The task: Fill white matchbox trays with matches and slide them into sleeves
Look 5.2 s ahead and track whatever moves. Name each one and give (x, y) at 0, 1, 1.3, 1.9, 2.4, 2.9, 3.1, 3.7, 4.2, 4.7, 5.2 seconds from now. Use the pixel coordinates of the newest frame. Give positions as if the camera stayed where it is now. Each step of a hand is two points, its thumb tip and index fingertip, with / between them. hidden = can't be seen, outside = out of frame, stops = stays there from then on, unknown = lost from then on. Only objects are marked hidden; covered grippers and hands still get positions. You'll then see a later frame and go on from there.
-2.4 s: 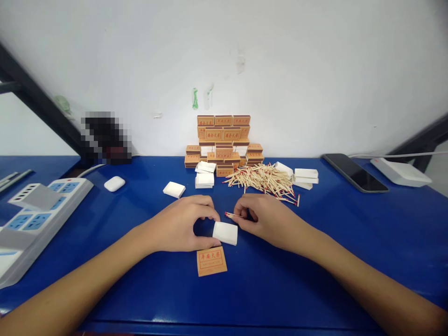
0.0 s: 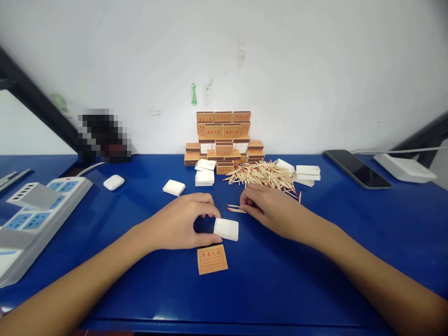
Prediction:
pair of red-tipped matches: hidden hidden hidden hidden hidden hidden hidden (238, 191) (233, 204) (233, 197) (231, 203)
right hand: (244, 205)/(246, 211) (241, 203)/(242, 207) (236, 209)/(238, 207) (234, 207)/(238, 209) (241, 197)/(241, 200) (238, 180)/(242, 177) (242, 176)/(242, 178) (244, 189)/(248, 193) (240, 204)/(241, 209) (239, 197)/(240, 202) (237, 202)/(235, 207)

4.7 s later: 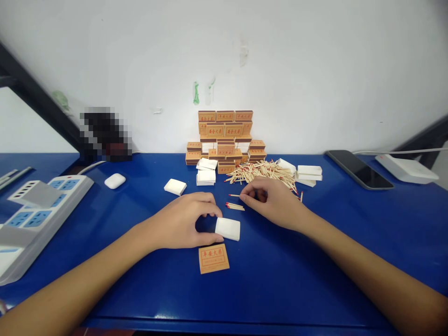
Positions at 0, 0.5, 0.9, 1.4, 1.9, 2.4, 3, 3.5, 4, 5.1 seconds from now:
red-tipped match: hidden hidden hidden hidden (242, 189) (235, 201) stops
red-tipped match: hidden hidden hidden hidden hidden hidden hidden (259, 181) (235, 195) (234, 199)
right hand: (242, 197)/(242, 202) (239, 202)/(237, 206) (251, 182)/(254, 186) (254, 179)/(255, 184) (252, 192)/(253, 197) (251, 186)/(254, 190) (253, 182)/(258, 186) (262, 180)/(265, 186) (244, 196)/(246, 199) (247, 184)/(249, 186)

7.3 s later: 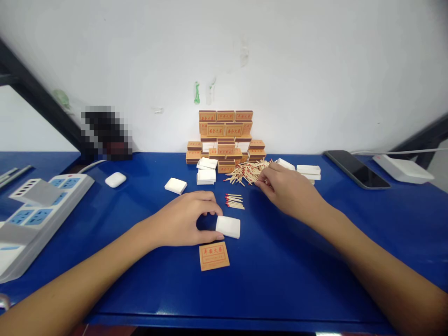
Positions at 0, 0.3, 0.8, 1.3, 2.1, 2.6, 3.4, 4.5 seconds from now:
red-tipped match: (255, 182) (235, 186) (234, 192) (234, 192) (234, 192) (234, 192) hidden hidden
red-tipped match: hidden hidden hidden hidden (256, 173) (236, 190) (235, 191) hidden
red-tipped match: hidden hidden hidden hidden hidden hidden (247, 171) (233, 186)
right hand: (259, 180)/(264, 185) (242, 186)/(247, 192) (242, 187)/(244, 191) (248, 182)/(249, 187) (260, 174)/(263, 177) (242, 185)/(242, 189) (250, 172)/(248, 174) (239, 179)/(237, 183)

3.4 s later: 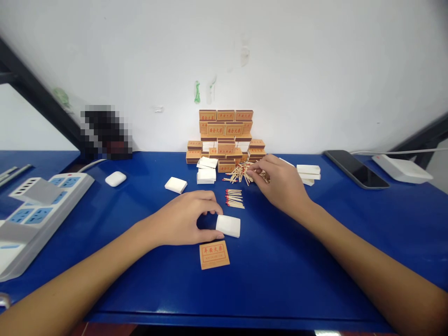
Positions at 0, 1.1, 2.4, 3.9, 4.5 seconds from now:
red-tipped match: (247, 171) (233, 185) (234, 190) (234, 190) hidden
red-tipped match: hidden hidden hidden (243, 180) (231, 186)
right hand: (250, 171)/(248, 174) (239, 178)/(237, 182) (238, 181)/(238, 184) (247, 182)/(245, 183) (238, 181)/(236, 185)

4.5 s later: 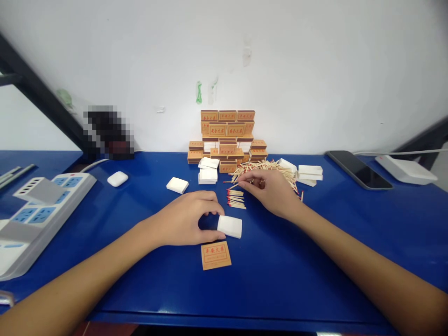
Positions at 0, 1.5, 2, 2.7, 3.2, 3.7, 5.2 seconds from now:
red-tipped match: hidden (251, 185) (235, 188) (235, 192) hidden hidden hidden
right hand: (240, 182)/(238, 186) (258, 183)/(261, 188) (240, 182)/(241, 187) (254, 177)/(251, 178) (243, 179)/(247, 186) (247, 185)/(254, 191) (254, 181)/(257, 186)

